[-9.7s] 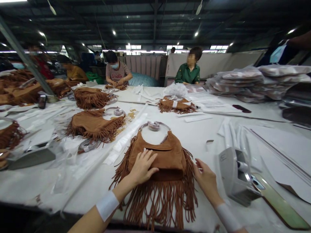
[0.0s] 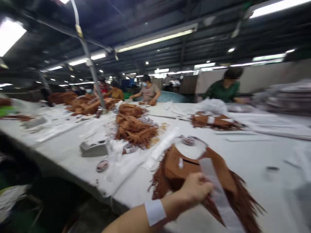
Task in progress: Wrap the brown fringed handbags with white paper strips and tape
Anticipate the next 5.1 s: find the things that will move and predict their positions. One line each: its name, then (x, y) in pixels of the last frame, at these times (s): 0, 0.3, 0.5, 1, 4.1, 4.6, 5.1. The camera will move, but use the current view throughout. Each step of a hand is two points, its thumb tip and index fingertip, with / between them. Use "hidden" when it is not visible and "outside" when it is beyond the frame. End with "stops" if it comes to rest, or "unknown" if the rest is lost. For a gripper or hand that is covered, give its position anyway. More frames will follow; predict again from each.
white paper strip: (220, 196) (222, 229) (209, 217) (200, 224) outside outside (217, 224)
left hand: (219, 189)/(220, 189) (214, 212)/(218, 216) (209, 212)/(207, 210) (197, 209)/(188, 199) (196, 156)/(193, 154) (193, 151)/(189, 150) (199, 155)/(198, 150)

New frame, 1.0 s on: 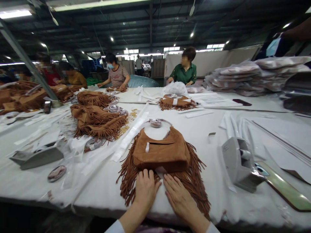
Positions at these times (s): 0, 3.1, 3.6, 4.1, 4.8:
white paper strip: (161, 188) (168, 191) (164, 195) (171, 186) (171, 186)
left hand: (158, 179)/(152, 173) (160, 133)/(158, 132) (157, 130)/(155, 129) (160, 133)/(159, 128) (144, 179)/(148, 181)

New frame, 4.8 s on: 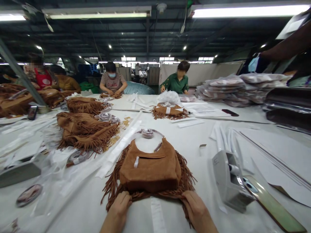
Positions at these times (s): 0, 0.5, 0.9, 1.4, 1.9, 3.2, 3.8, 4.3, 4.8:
brown fringed handbag: (150, 170) (151, 166) (152, 168) (152, 166) (152, 169) (151, 166) (154, 168) (152, 167) (151, 161)
left hand: (129, 200)/(134, 201) (129, 175)/(133, 170) (153, 152)/(153, 151) (167, 153)/(161, 158) (169, 163)/(166, 165) unknown
right hand: (185, 198)/(180, 197) (182, 191)/(180, 179) (173, 185)/(170, 171) (182, 165)/(185, 176) (176, 168)/(176, 176) (177, 157)/(177, 164) (172, 156)/(173, 162) (173, 160)/(178, 166) (176, 163)/(177, 166)

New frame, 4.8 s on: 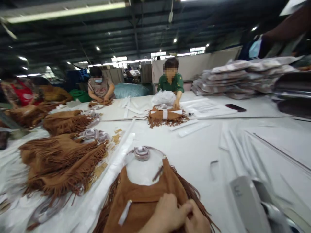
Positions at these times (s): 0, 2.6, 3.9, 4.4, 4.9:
brown fringed handbag: (145, 208) (146, 214) (149, 216) (146, 225) (149, 220)
left hand: (189, 204)/(181, 212) (111, 200)/(115, 214) (114, 209)/(109, 217) outside/(139, 232) outside

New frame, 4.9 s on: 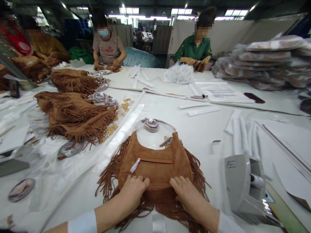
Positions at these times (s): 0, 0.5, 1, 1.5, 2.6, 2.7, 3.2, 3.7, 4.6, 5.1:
left hand: (137, 192)/(146, 184) (154, 196)/(159, 189) (153, 197)/(157, 193) (150, 189)/(150, 191) (137, 193)/(141, 193) (133, 191)/(135, 193) (135, 195)/(151, 187) (144, 193)/(145, 193) (134, 179)/(130, 184) (136, 178)/(142, 175)
right hand: (182, 195)/(170, 185) (178, 198)/(170, 191) (174, 201)/(170, 198) (173, 194)/(168, 194) (177, 193)/(166, 193) (178, 192)/(170, 194) (177, 198)/(159, 190) (161, 200)/(156, 196) (175, 183)/(172, 179) (176, 181)/(170, 179)

